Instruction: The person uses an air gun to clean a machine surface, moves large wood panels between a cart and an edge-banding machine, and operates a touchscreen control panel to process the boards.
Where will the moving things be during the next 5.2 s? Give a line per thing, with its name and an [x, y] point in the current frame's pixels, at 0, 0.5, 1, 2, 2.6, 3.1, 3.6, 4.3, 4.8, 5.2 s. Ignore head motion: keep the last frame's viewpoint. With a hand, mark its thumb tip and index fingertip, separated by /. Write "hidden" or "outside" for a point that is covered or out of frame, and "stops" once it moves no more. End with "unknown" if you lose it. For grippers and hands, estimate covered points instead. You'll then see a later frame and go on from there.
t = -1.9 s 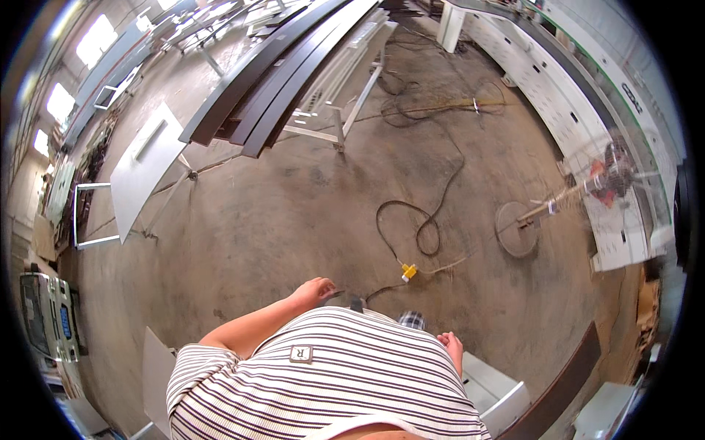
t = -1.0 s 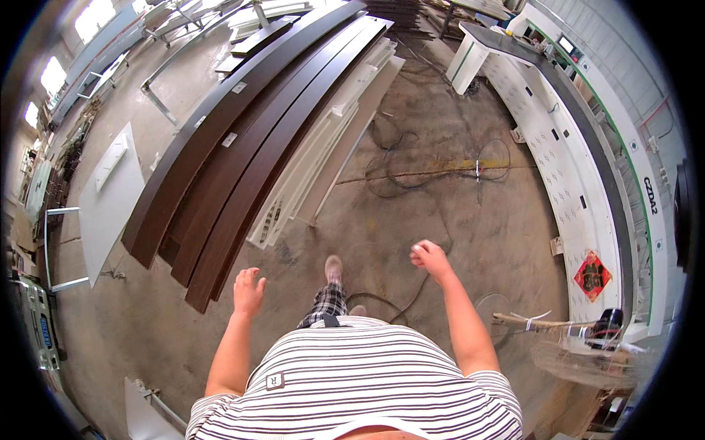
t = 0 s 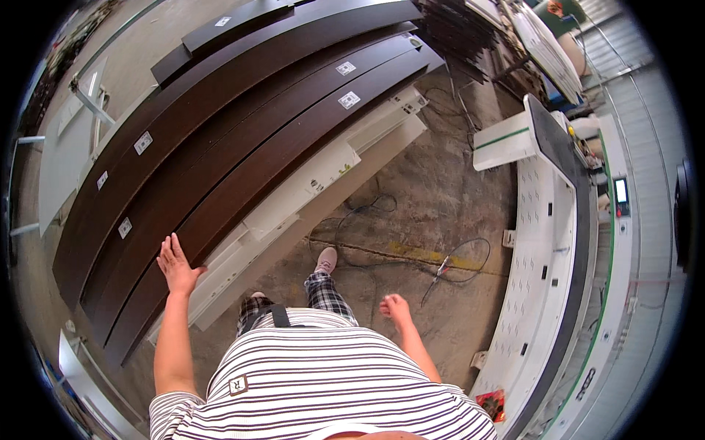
long narrow dark brown wood board: [262, 172] [262, 172] [262, 172] [272, 191] [305, 241] [385, 236] [499, 296] [530, 342] [536, 348] [532, 355]
left hand: [202, 270]/[171, 234] [201, 274]/[171, 234] [200, 275]/[173, 238] [197, 287]/[180, 252] [201, 308]/[195, 249] [280, 257]/[338, 209] [486, 277]/[540, 272] [540, 292]/[570, 296] [549, 284]/[576, 285] [568, 288]/[562, 290]
right hand: [385, 298]/[382, 301] [401, 267]/[399, 271] [395, 262]/[394, 266] [311, 161]/[304, 168] [395, 195]/[386, 188] [487, 269]/[489, 252] [551, 364]/[562, 353] [562, 382]/[569, 379] [586, 361]/[589, 362] [581, 363]/[582, 363]

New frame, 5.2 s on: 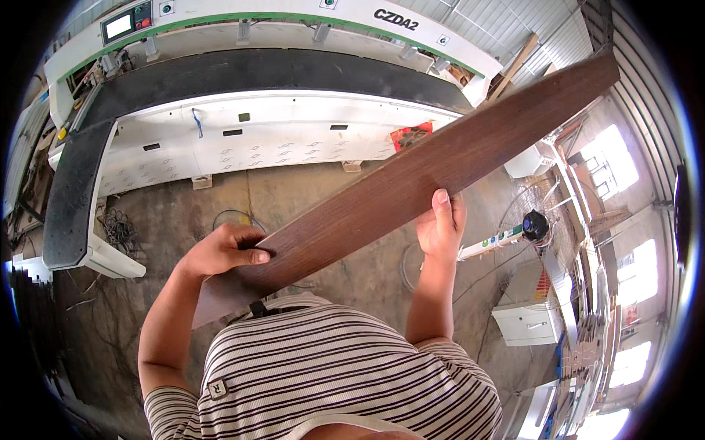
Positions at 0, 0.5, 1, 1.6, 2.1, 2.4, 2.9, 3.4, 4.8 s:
long narrow dark brown wood board: [377, 202] [378, 209] [359, 211] [341, 209] [366, 157] [378, 130] [340, 130] [335, 131] [227, 97]
left hand: [269, 260]/[271, 248] [281, 245]/[278, 255] [252, 251]/[246, 268] [227, 253]/[215, 268] [247, 213]/[240, 223] [273, 178]/[266, 188] [325, 112]/[311, 118] [320, 93]/[310, 101] [196, 104]/[206, 83]
right hand: [442, 192]/[435, 167] [434, 203]/[428, 181] [397, 217]/[388, 197] [373, 211]/[356, 213] [392, 155]/[378, 157] [407, 124]/[398, 129] [430, 100]/[425, 96] [465, 95]/[459, 95] [302, 92]/[301, 95]

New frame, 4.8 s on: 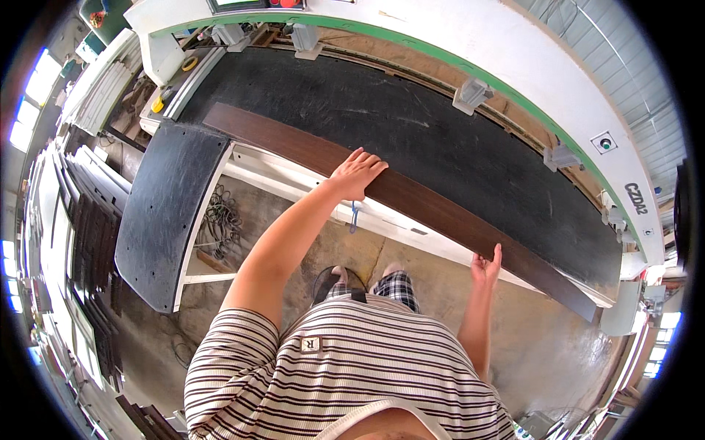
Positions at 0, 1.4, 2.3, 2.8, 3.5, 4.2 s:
long narrow dark brown wood board: [408, 198] [409, 123] [384, 153] [389, 168] [409, 155] [454, 170]
left hand: [361, 190]/[385, 163] [372, 122]/[363, 102] [363, 167]/[348, 137] [385, 177]/[379, 153] [394, 196]/[394, 173] [375, 205]/[385, 173]
right hand: [498, 243]/[495, 240] [454, 160]/[461, 138] [451, 201]/[463, 164] [481, 207]/[475, 182] [471, 156]/[470, 166] [445, 170]/[459, 165]

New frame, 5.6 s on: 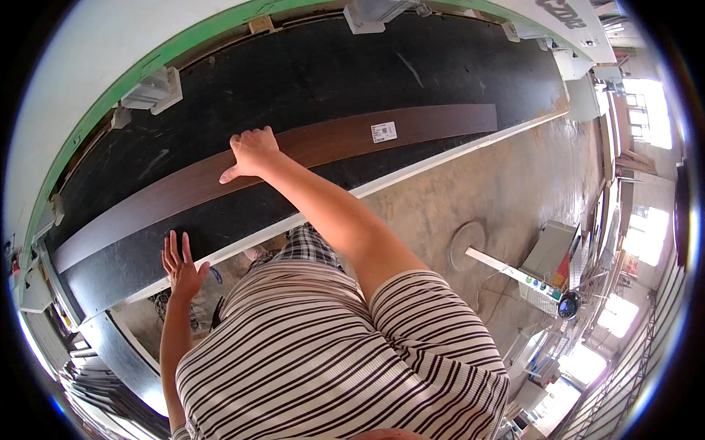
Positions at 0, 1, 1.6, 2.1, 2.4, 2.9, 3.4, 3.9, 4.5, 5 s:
long narrow dark brown wood board: [240, 167] [230, 162] [174, 179] [180, 139] [169, 141] [151, 145] [92, 157] stops
left hand: [203, 264]/[183, 233] [201, 255]/[179, 229] [157, 212]/[134, 202] [130, 179]/[115, 174] [123, 175]/[111, 172] [144, 201]/[117, 187] [143, 327]/[131, 335] [125, 335]/[121, 342] unknown
right hand: [225, 184]/[243, 148] [231, 168]/[245, 140] [274, 159]/[257, 133] [218, 115]/[215, 86] [214, 112]/[217, 76] [209, 106]/[210, 82] [163, 204]/[141, 188] unknown

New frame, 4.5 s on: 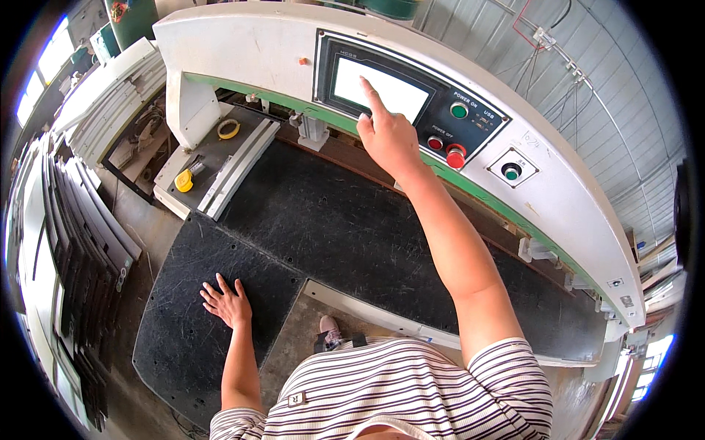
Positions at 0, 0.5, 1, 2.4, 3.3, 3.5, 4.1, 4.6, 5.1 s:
right hand: [366, 120]/[368, 79] [359, 139]/[356, 99] [364, 140]/[363, 101] [369, 131]/[373, 91] [368, 141]/[368, 103] [370, 149]/[370, 112] [384, 148]/[386, 112] [400, 238]/[404, 238] [465, 256]/[476, 241]

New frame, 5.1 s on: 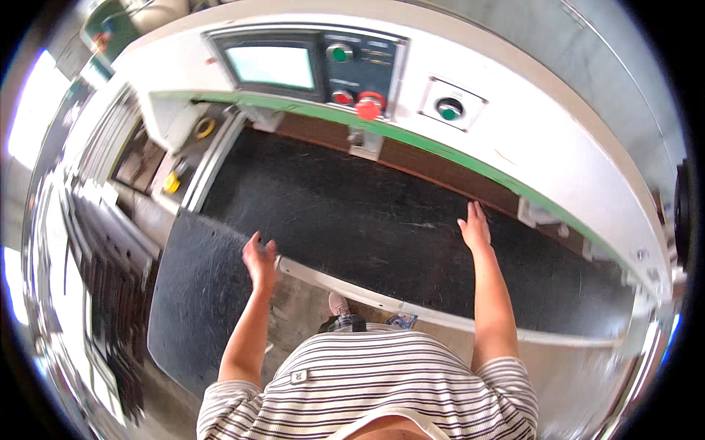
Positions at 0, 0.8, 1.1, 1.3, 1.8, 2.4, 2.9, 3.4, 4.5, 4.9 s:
long narrow dark brown wood board: [460, 180] [452, 172] [454, 173] [454, 171] [457, 173] [434, 177] [439, 183] [432, 172] [451, 169] [451, 169]
left hand: [270, 241]/[257, 231] [294, 122]/[280, 98] [286, 114]/[267, 94] [285, 115]/[266, 93] [279, 113]/[260, 92] [352, 188]/[350, 172] [397, 118]/[380, 102] [365, 101]/[353, 90] [372, 290]/[367, 277] [332, 273]/[331, 253]
right hand: [461, 221]/[472, 202] [466, 213]/[480, 191] [466, 213]/[479, 189] [466, 214]/[479, 189] [464, 214]/[478, 190] [451, 192]/[457, 171] [472, 178]/[474, 173] [450, 175]/[451, 170] [457, 219]/[468, 200] [439, 253]/[454, 231]

